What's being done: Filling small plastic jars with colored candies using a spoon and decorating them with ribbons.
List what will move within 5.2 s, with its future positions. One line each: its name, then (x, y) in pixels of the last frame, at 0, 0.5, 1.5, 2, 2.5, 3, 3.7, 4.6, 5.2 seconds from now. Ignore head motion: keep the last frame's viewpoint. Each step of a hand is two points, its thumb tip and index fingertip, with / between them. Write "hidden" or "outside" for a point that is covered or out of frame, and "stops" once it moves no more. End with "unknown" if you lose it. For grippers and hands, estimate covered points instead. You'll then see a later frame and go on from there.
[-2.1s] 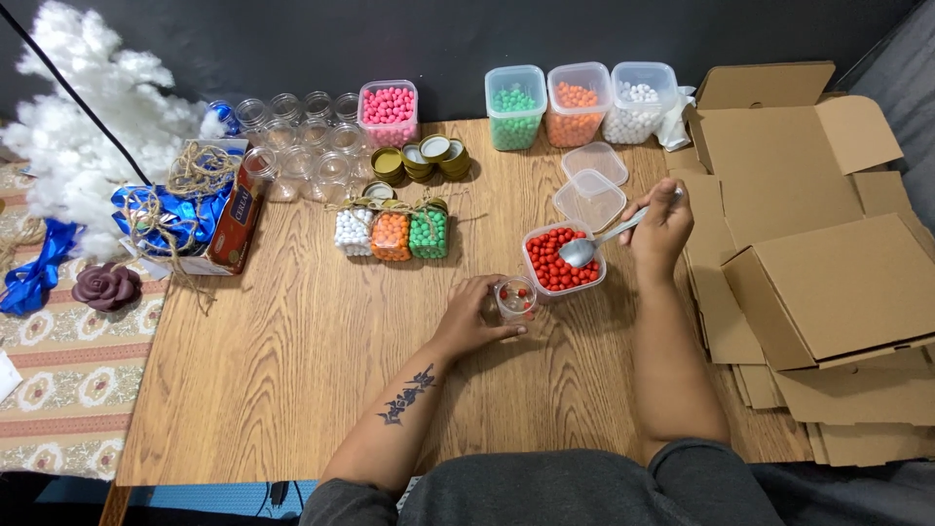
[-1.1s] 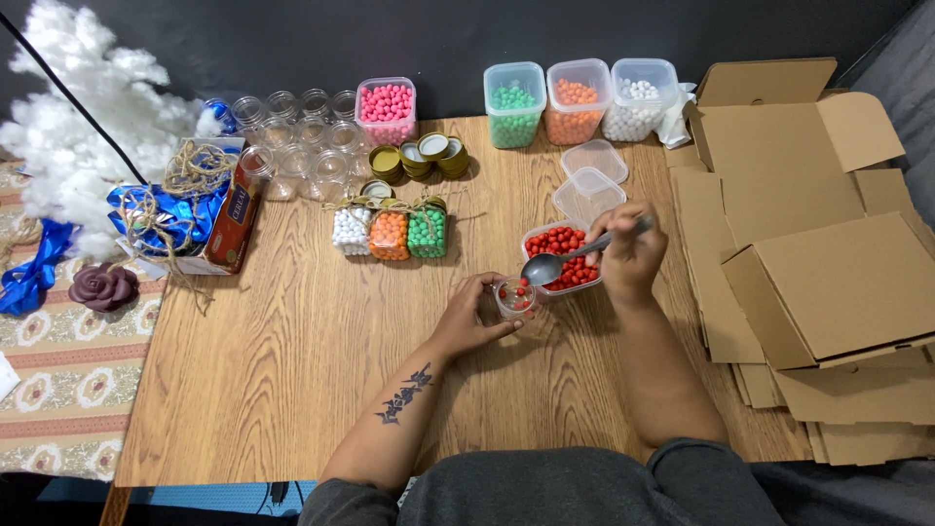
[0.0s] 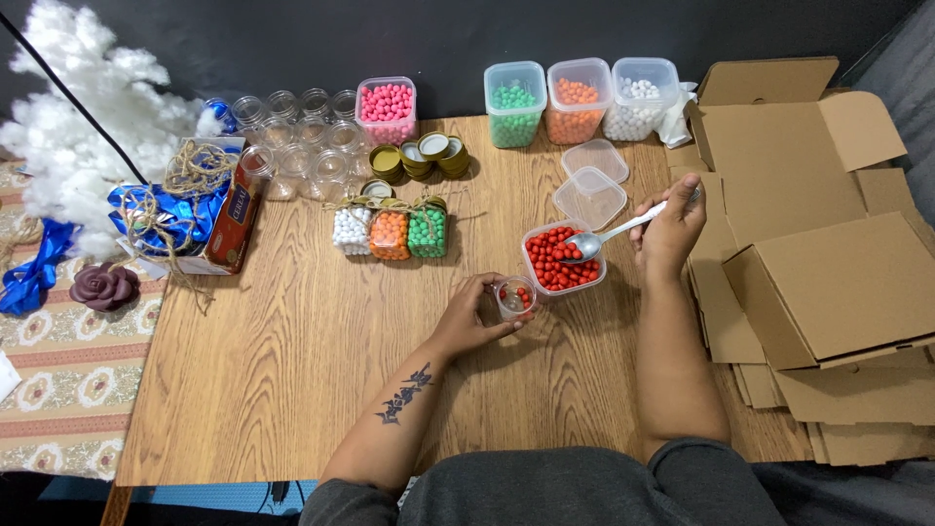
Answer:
metal spoon: (612, 234) (578, 254) (610, 235) (589, 247) (606, 238) (607, 235) (603, 248) (611, 234) (586, 246)
right hand: (698, 177)/(665, 192) (617, 227)/(609, 232) (698, 180)/(664, 193) (676, 189)/(640, 209) (658, 200)/(645, 213) (691, 180)/(656, 197) (657, 238)/(643, 233) (694, 179)/(660, 197) (659, 195)/(626, 213)

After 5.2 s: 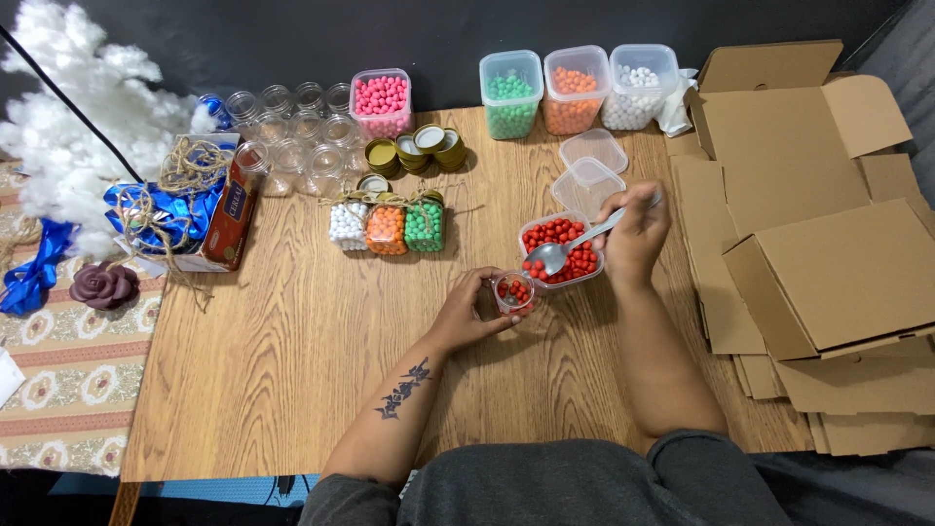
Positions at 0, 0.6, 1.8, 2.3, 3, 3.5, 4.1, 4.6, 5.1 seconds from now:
metal spoon: (583, 238) (604, 229) (599, 238) (605, 228) (587, 240) (616, 232) (606, 232) (605, 231) (613, 223)
right hand: (657, 185)/(624, 204) (664, 189)/(646, 202) (661, 227)/(644, 222) (669, 173)/(644, 193) (662, 191)/(632, 208) (645, 220)/(644, 219) (667, 169)/(639, 193) (661, 165)/(638, 190) (690, 167)/(655, 185)

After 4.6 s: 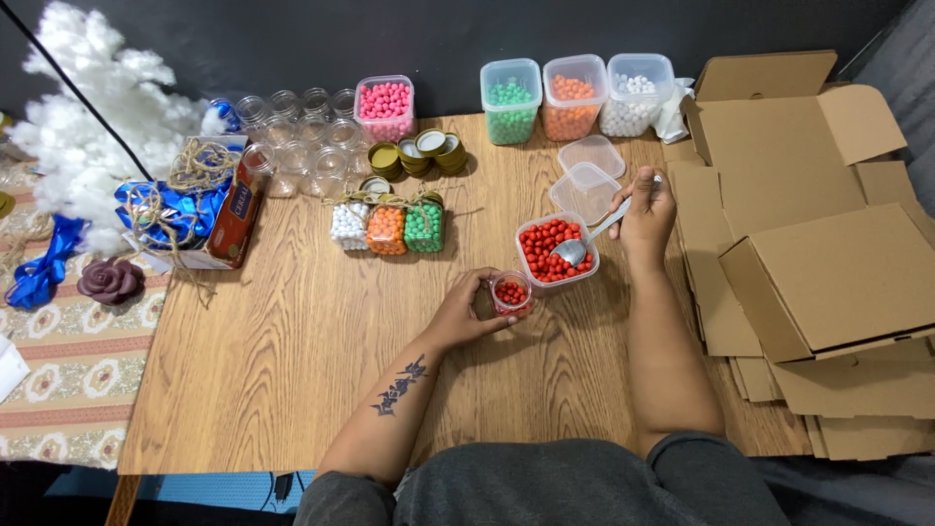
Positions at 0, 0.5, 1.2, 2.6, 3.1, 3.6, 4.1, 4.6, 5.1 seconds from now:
metal spoon: (599, 229) (606, 222) (572, 240) (592, 228) (583, 227) (596, 198) (594, 210) (607, 210) (581, 220)
right hand: (653, 165)/(631, 190) (681, 167)/(648, 185) (626, 191)/(602, 209) (667, 171)/(633, 190) (632, 194)/(623, 200) (621, 186)/(626, 185) (629, 172)/(623, 172) (649, 169)/(646, 165) (627, 192)/(615, 184)

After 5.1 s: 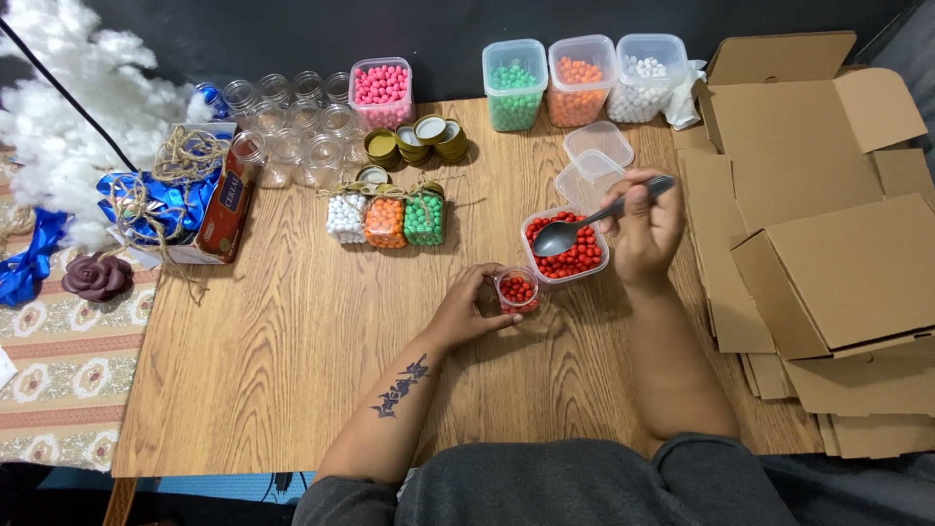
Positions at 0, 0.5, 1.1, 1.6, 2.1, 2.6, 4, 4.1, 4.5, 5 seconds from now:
metal spoon: (593, 218) (601, 213) (617, 207) (603, 216) (614, 210) (617, 210) (614, 209) (618, 207) (584, 227) (600, 221)
right hand: (644, 188)/(631, 179) (635, 171)/(621, 171) (667, 163)/(656, 158) (651, 170)/(638, 167) (660, 183)/(647, 172) (668, 165)/(657, 160) (664, 165)/(654, 157) (669, 164)/(660, 156) (620, 193)/(610, 180) (630, 181)/(617, 174)

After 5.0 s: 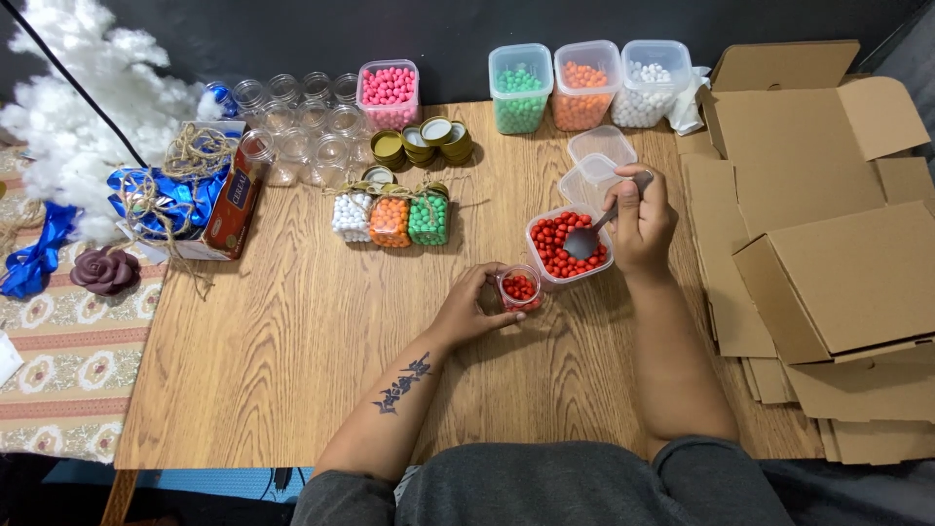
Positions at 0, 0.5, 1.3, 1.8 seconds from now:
right hand: (634, 182)/(621, 175) (673, 168)/(661, 160) (636, 200)/(626, 183) (636, 176)/(624, 171)

